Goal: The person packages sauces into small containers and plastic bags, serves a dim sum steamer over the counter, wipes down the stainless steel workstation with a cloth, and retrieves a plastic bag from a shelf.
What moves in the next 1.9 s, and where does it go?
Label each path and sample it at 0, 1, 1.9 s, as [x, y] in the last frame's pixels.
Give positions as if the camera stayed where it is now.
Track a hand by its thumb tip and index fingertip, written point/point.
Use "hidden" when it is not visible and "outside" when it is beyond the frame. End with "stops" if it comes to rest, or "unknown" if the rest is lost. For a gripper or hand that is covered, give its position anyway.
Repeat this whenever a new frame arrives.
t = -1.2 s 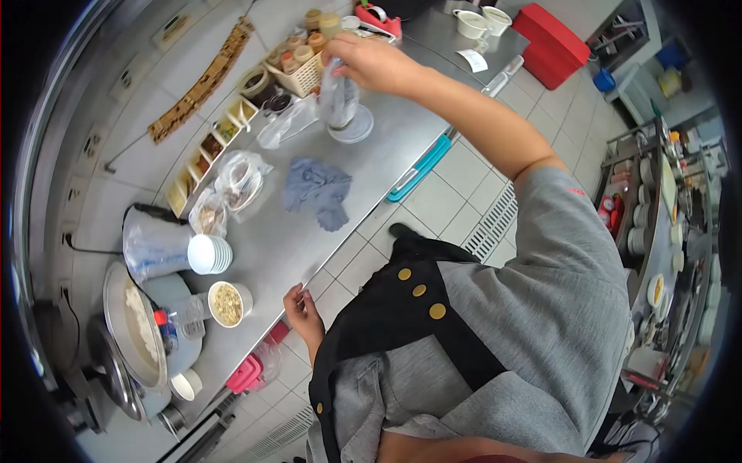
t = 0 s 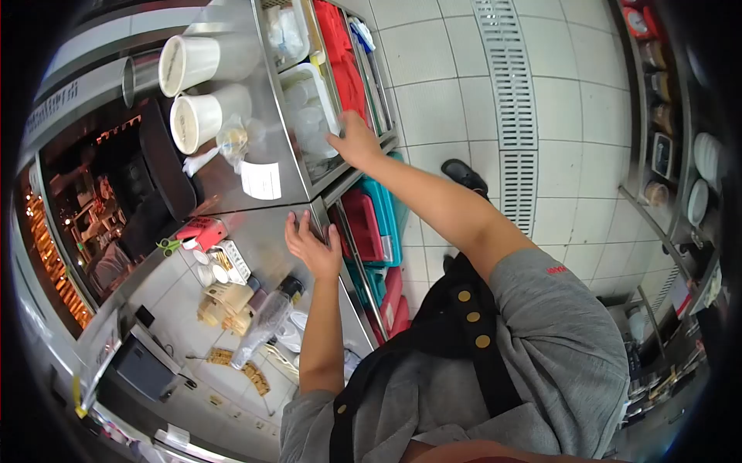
left hand: [334, 227]/[306, 213] [331, 228]/[308, 215] [346, 263]/[298, 218]
right hand: [332, 133]/[342, 119] [320, 164]/[320, 168] [446, 176]/[438, 156]

